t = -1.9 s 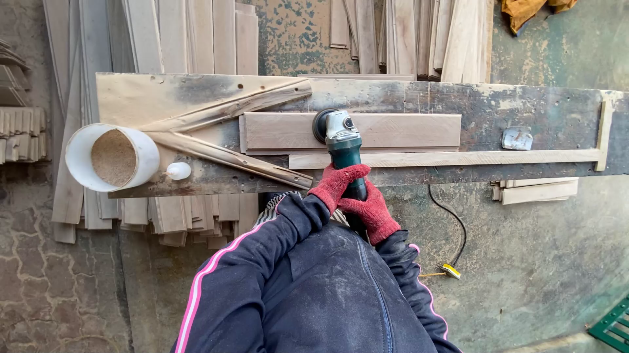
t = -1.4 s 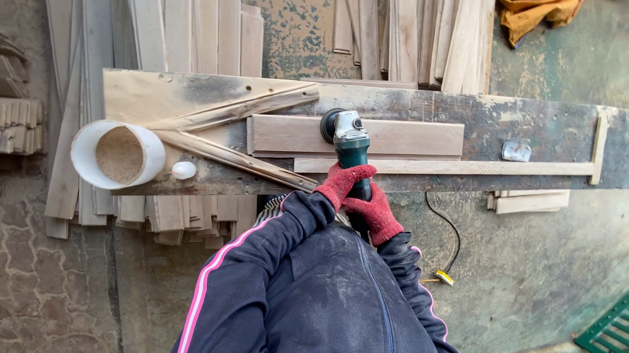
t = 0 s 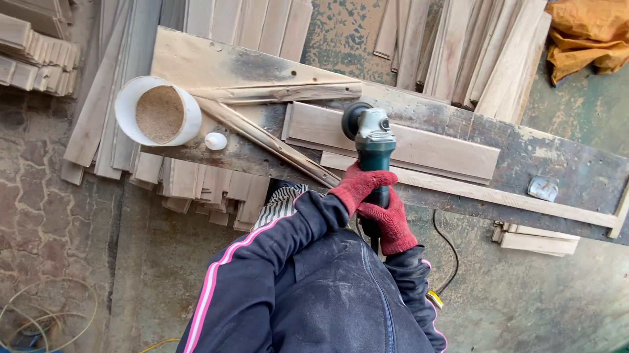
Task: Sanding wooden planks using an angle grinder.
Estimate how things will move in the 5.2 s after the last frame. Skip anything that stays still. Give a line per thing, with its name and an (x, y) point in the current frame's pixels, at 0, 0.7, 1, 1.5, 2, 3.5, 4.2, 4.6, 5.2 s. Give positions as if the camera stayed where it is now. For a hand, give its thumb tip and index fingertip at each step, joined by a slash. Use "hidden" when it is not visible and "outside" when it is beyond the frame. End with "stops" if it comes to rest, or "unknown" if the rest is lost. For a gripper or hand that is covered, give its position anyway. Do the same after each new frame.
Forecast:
teal angle grinder: (374, 154) (391, 164) (381, 162) (363, 159) (342, 156) (421, 160) (403, 159) (386, 157) (346, 156)
left hand: (390, 177)/(377, 166) (409, 189)/(394, 177) (398, 184)/(384, 174) (382, 178)/(370, 170) (364, 175)/(352, 168) (431, 182)/(418, 169) (419, 183)/(404, 171) (403, 181)/(390, 169) (366, 175)/(356, 166)
right hand: (356, 209)/(371, 196) (371, 210)/(383, 204) (363, 208)/(376, 201) (343, 209)/(359, 198) (329, 208)/(345, 194) (395, 200)/(405, 197) (379, 203)/(391, 198) (367, 204)/(379, 198) (332, 206)/(346, 194)

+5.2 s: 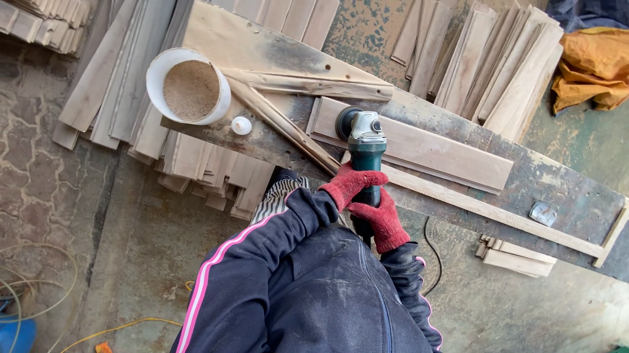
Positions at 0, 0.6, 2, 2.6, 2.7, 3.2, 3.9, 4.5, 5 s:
teal angle grinder: (366, 156) (353, 145) (390, 152) (356, 142) (347, 141) (391, 155) (424, 173) (405, 165) (354, 149)
left hand: (384, 178)/(372, 168) (372, 166)/(364, 159) (408, 177)/(394, 165) (371, 164)/(363, 154) (365, 160)/(355, 149) (401, 182)/(393, 168) (433, 200)/(422, 184) (416, 191)/(405, 177) (372, 168)/(361, 161)
right hand: (348, 205)/(362, 194) (338, 204)/(352, 183) (371, 200)/(381, 194) (342, 197)/(354, 186) (335, 194)/(348, 182) (365, 208)/(379, 197) (392, 211)/(402, 208) (378, 207)/(389, 202) (341, 199)/(354, 186)

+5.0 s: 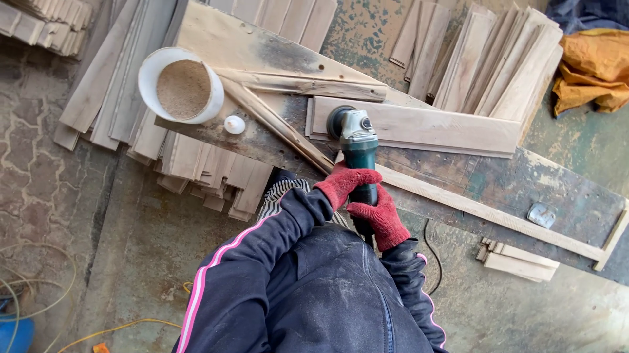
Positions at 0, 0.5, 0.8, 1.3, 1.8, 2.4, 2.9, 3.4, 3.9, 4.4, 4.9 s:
teal angle grinder: (359, 154) (362, 147) (373, 146) (355, 147) (340, 167) (359, 152) (409, 163) (391, 156) (377, 150) (368, 145) (369, 143)
wide grooved wooden plank: (413, 127) (413, 127) (413, 127) (413, 127) (409, 115) (397, 131) (411, 134) stops
left hand: (377, 174)/(366, 166) (378, 170)/(368, 158) (389, 170)/(380, 160) (381, 174)/(374, 154) (359, 207)/(362, 165) (385, 175)/(379, 153) (421, 187)/(413, 175) (406, 182)/(392, 170) (393, 170)/(381, 161) (390, 163)/(376, 156) (393, 161)/(379, 153)
right hand: (346, 205)/(359, 191) (347, 202)/(361, 190) (353, 199)/(366, 190) (375, 184)/(369, 178) (482, 128)/(515, 124) (459, 167)/(486, 163) (382, 213)/(400, 197) (364, 193)/(382, 188) (356, 191)/(372, 183) (346, 188)/(364, 179) (347, 187)/(365, 179)

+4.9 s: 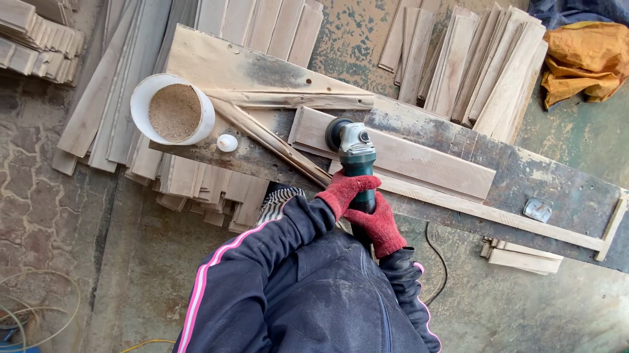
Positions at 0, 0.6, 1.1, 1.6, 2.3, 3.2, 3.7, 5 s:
teal angle grinder: (357, 164) (376, 166) (359, 159) (390, 163) (343, 156) (372, 160) (352, 153) (355, 157)
left hand: (382, 182)/(368, 173) (396, 185)/(383, 175) (378, 175)/(367, 168) (407, 184)/(394, 174) (363, 169)/(350, 162) (392, 178)/(380, 170) (371, 168)/(359, 162) (375, 174)/(362, 166)
right hand: (337, 212)/(356, 200) (351, 209)/(368, 203) (337, 207)/(355, 198) (359, 204)/(377, 203) (328, 205)/(346, 194) (347, 207)/(365, 200) (333, 203)/(352, 194) (334, 207)/(353, 198)

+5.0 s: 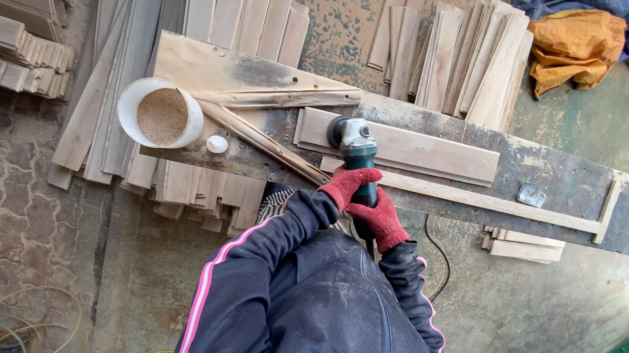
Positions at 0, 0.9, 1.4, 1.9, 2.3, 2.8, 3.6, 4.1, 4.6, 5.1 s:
teal angle grinder: (358, 159) (375, 151) (401, 157) (341, 153) (348, 156) (404, 171) (325, 163) (383, 169) (334, 159) (371, 161)
left hand: (379, 175)/(365, 168) (391, 167)/(379, 161) (419, 177)/(403, 167) (360, 165)/(350, 160) (364, 169)/(354, 165) (422, 193)/(407, 181) (347, 176)/(337, 170) (402, 190)/(388, 178) (353, 171)/(343, 164) (390, 178)/(376, 168)
right hand: (339, 208)/(357, 199) (351, 198)/(368, 193) (372, 197)/(389, 196) (328, 205)/(345, 191) (331, 205)/(349, 192) (374, 210)/(390, 208) (316, 214)/(334, 196) (356, 213)/(374, 208) (321, 210)/(339, 191) (351, 204)/(368, 195)

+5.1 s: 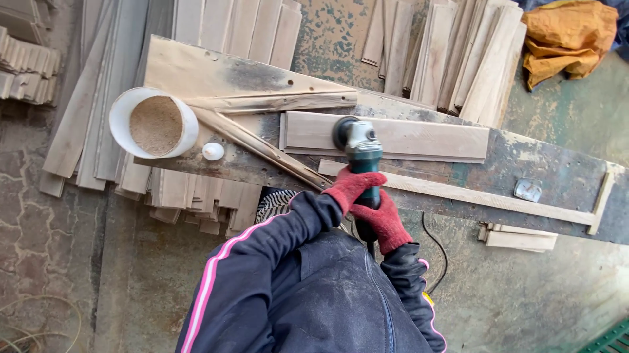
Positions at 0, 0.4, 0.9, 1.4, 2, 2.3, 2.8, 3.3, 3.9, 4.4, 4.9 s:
teal angle grinder: (364, 163) (380, 162) (324, 155) (409, 163) (394, 168) (375, 164) (314, 162) (368, 164) (317, 154) (403, 160) (368, 162)
left hand: (383, 179)/(369, 168) (401, 180)/(385, 169) (345, 165)/(324, 163) (428, 182)/(411, 171) (415, 186)/(400, 177) (397, 180)/(383, 171) (333, 169)/(315, 168) (388, 178)/(372, 170) (339, 159)/(320, 160) (425, 177)/(407, 167) (393, 176)/(375, 168)
right hand: (345, 207)/(362, 197) (357, 206)/(373, 199) (321, 204)/(336, 185) (381, 202)/(396, 199) (369, 209)/(383, 201) (354, 209)/(370, 200) (314, 214)/(329, 189) (349, 210)/(364, 200) (313, 206)/(329, 184) (376, 200)/(391, 196) (350, 209)/(365, 198)

